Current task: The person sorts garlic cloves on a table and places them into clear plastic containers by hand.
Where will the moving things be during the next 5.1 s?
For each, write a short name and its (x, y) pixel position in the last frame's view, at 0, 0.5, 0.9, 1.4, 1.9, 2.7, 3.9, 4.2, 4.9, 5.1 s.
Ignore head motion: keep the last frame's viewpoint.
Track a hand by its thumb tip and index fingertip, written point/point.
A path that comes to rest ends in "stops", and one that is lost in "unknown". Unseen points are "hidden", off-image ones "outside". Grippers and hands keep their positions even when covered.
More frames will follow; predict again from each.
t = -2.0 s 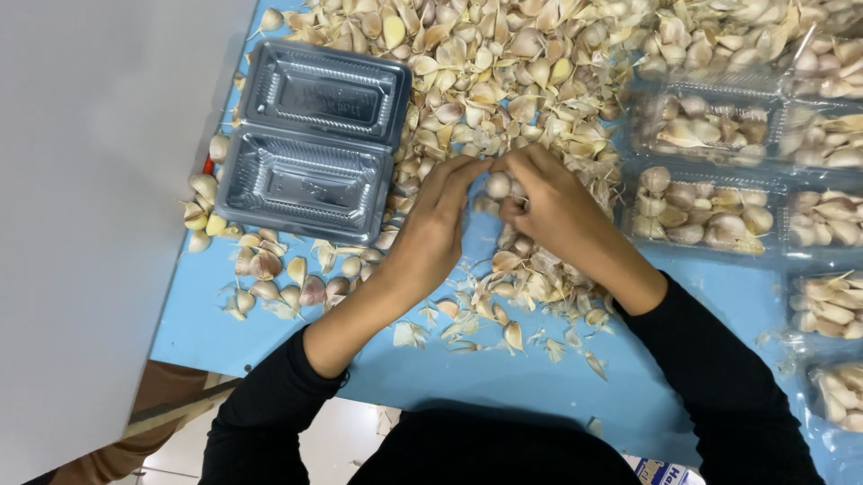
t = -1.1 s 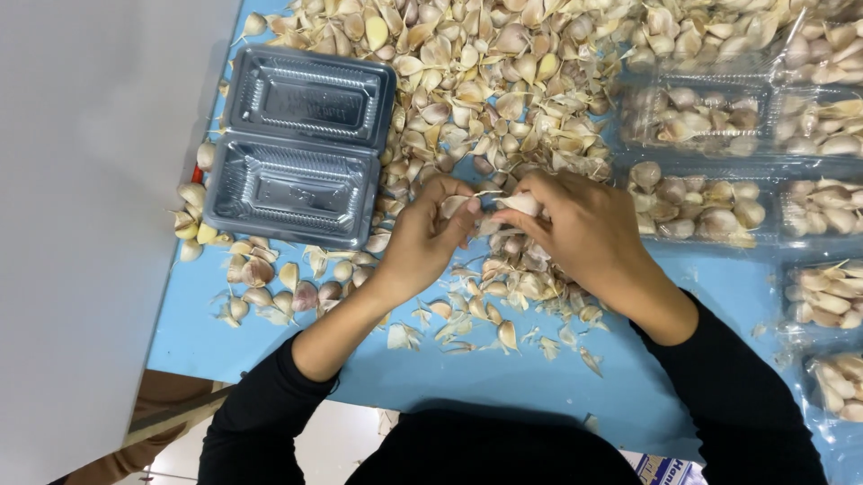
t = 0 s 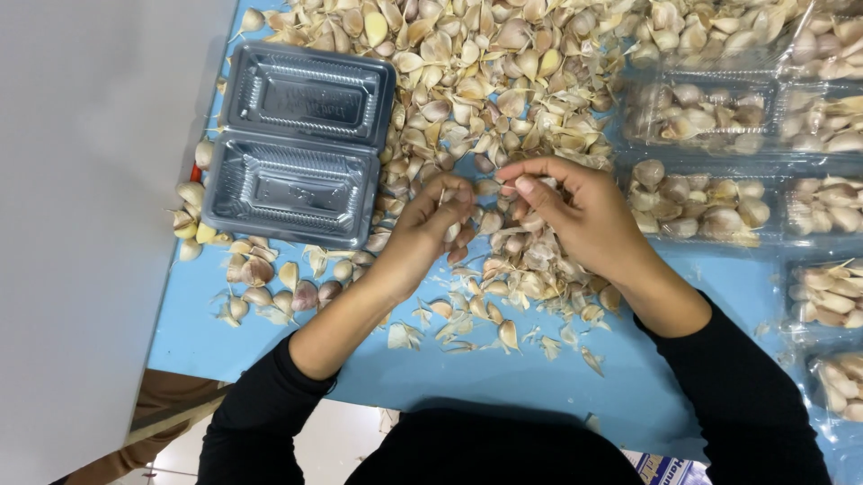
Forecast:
handful of garlic cloves: (452, 226) (442, 221) (441, 223) (462, 228) (447, 210) (546, 175) (668, 106) (675, 93) (675, 110) (683, 113)
ivory garlic clove: (529, 189) (538, 164) (536, 168) (482, 228) hidden hidden hidden hidden hidden hidden
slender pale garlic clove: hidden hidden hidden hidden (487, 225) (683, 146) (726, 101) (729, 99) (735, 95) (727, 95)
left hand: (464, 196)/(475, 193) (438, 173)/(461, 198) (442, 177)/(462, 200) (459, 188)/(498, 196) (460, 193)/(469, 168) (581, 207)/(606, 181) (672, 123)/(719, 98) (689, 115)/(728, 65) (615, 111)/(725, 52) (677, 82)/(729, 67)
right hand: (525, 188)/(505, 175) (533, 185)/(509, 145) (531, 184)/(515, 155) (502, 212)/(492, 157) (495, 241)/(489, 214) (690, 157)/(666, 135) (741, 120)/(731, 100) (741, 117)/(753, 68) (744, 101)/(743, 94) (740, 106)/(744, 91)

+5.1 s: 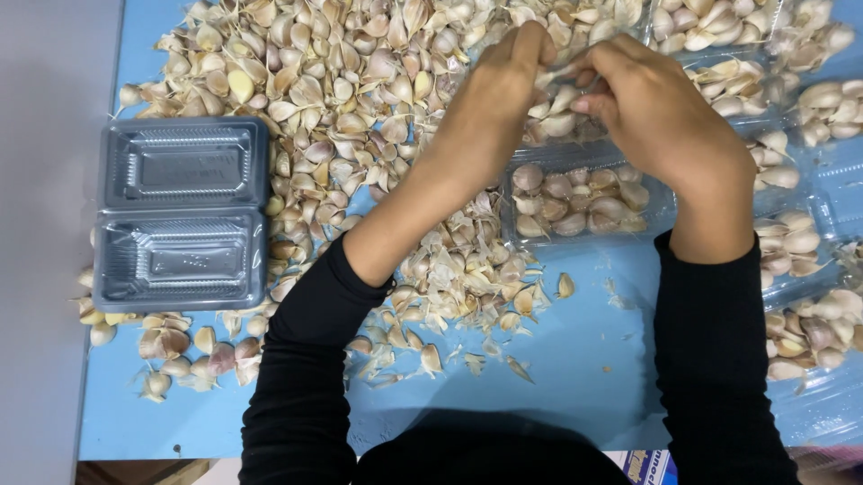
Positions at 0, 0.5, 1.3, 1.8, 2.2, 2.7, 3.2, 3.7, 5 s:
left hand: (510, 94)/(544, 74) (496, 120)/(552, 84) (530, 118)/(540, 72) (529, 130)/(532, 78) (483, 99)/(476, 85) (390, 211)/(405, 217) (410, 229)/(413, 193) (388, 226)/(389, 207) (411, 216)/(422, 197)
right hand: (579, 104)/(580, 90) (586, 76)/(576, 53) (581, 97)/(570, 88) (584, 100)/(571, 83) (566, 133)/(544, 115) (467, 216)/(430, 210) (443, 211)/(452, 199) (431, 224)/(441, 215) (451, 194)/(473, 212)

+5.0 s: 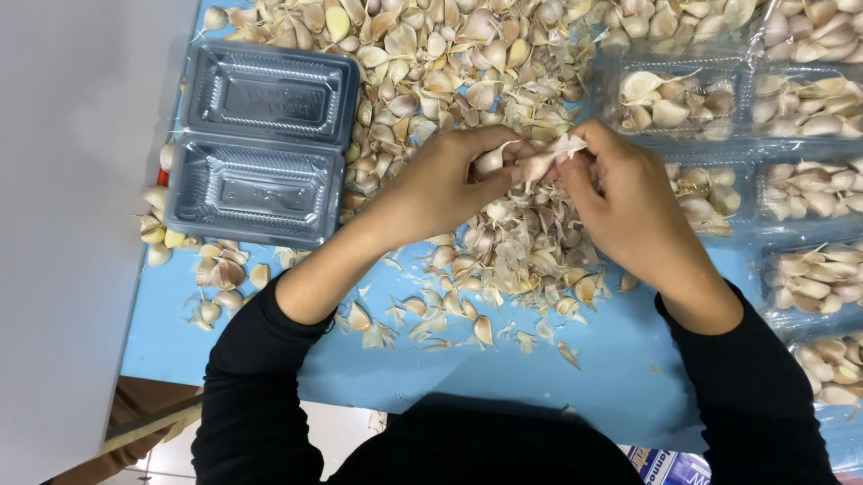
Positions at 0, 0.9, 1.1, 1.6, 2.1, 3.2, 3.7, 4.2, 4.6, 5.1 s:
small bunch of garlic cloves: (491, 160) (471, 142) (459, 117) (487, 135) (511, 156) (686, 79) (675, 77) hidden hidden hidden
left hand: (525, 175)/(536, 158) (483, 146)/(496, 166) (475, 149)/(480, 122) (493, 151)/(509, 142) (518, 155)/(530, 163) (620, 79)/(670, 48) (623, 72)/(652, 38) (617, 89)/outside (664, 81)/outside (684, 67)/(691, 47)
right hand: (561, 161)/(581, 182) (538, 182)/(541, 171) (505, 242)/(486, 242) (504, 250)/(486, 230) (531, 230)/(523, 225) (717, 80)/(721, 65) (732, 59)/(705, 57) (734, 54)/(718, 38) (728, 79)/(730, 59) (720, 81)/(723, 75)

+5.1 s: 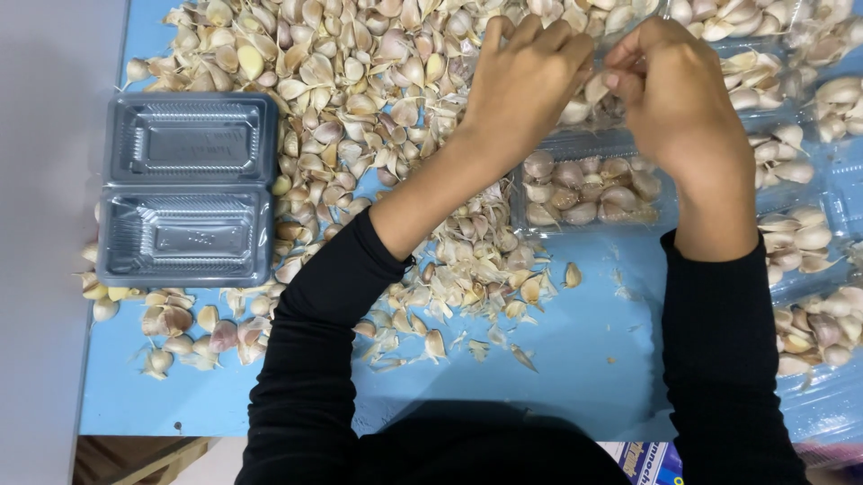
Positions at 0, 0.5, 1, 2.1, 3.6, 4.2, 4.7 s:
left hand: (579, 68)/(580, 49) (533, 73)/(561, 44) (542, 72)/(565, 56) (583, 99)/(576, 58) (568, 112)/(571, 62) (450, 123)/(505, 73) (369, 214)/(395, 202)
right hand: (615, 78)/(616, 72) (610, 96)/(603, 83) (630, 74)/(621, 77) (604, 92)/(594, 78) (617, 92)/(603, 91) (556, 104)/(547, 98) (451, 222)/(415, 210)

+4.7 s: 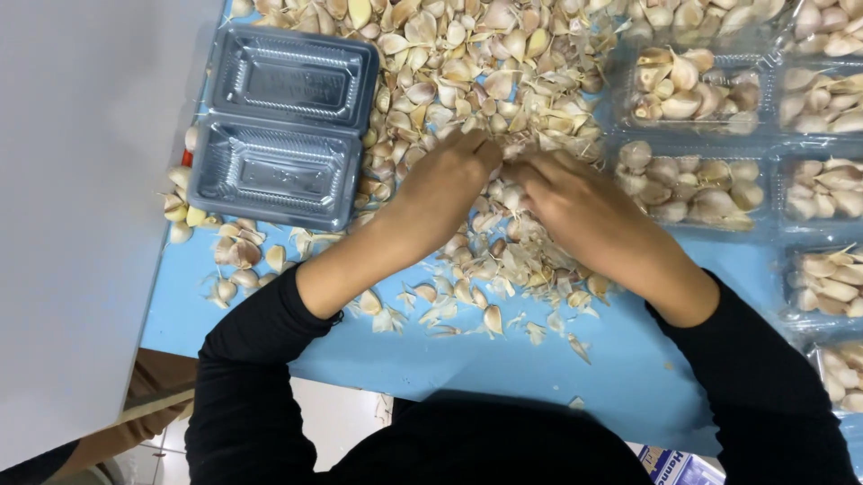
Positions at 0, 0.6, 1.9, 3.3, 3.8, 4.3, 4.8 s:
cream garlic clove with stem: hidden hidden hidden (512, 193) (524, 167) (623, 110) (781, 59)
pointed white garlic clove: hidden hidden hidden hidden (489, 182) (580, 157) (721, 67)
left hand: (457, 179)/(488, 170) (484, 207)/(492, 179) (487, 177)/(487, 141) (501, 175)/(507, 188) (488, 188)/(508, 173) (583, 175)/(596, 146) (686, 96)/(727, 45)
right hand: (544, 197)/(510, 179) (538, 215)/(516, 191) (531, 201)/(521, 196) (524, 179)/(525, 178) (550, 155)/(553, 153) (632, 108)/(618, 91) (787, 64)/(766, 46)

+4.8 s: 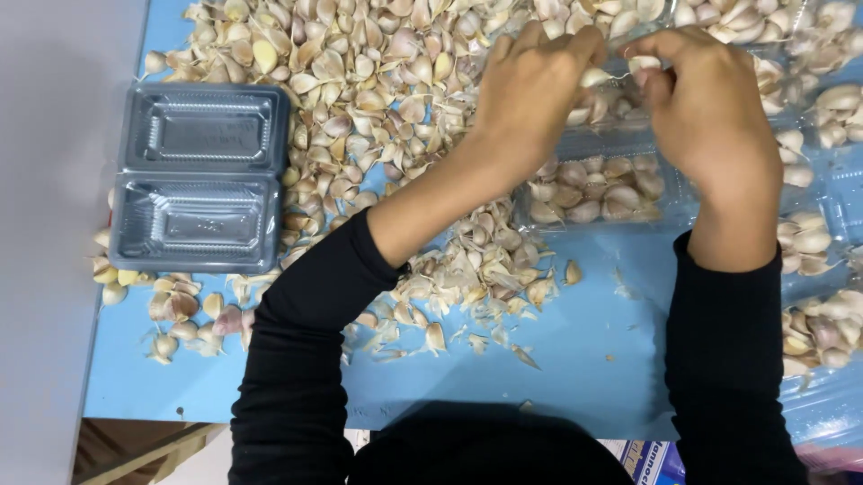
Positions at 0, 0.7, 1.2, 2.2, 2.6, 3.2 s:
left hand: (572, 106)/(594, 57) (593, 85)/(596, 74) (565, 82)/(589, 49) (440, 118)/(483, 109) (359, 202)/(377, 175) (376, 212)/(376, 202)
right hand: (649, 68)/(630, 54) (640, 81)/(636, 59) (647, 79)/(623, 60) (573, 93)/(561, 93) (450, 196)/(424, 162) (437, 213)/(419, 199)

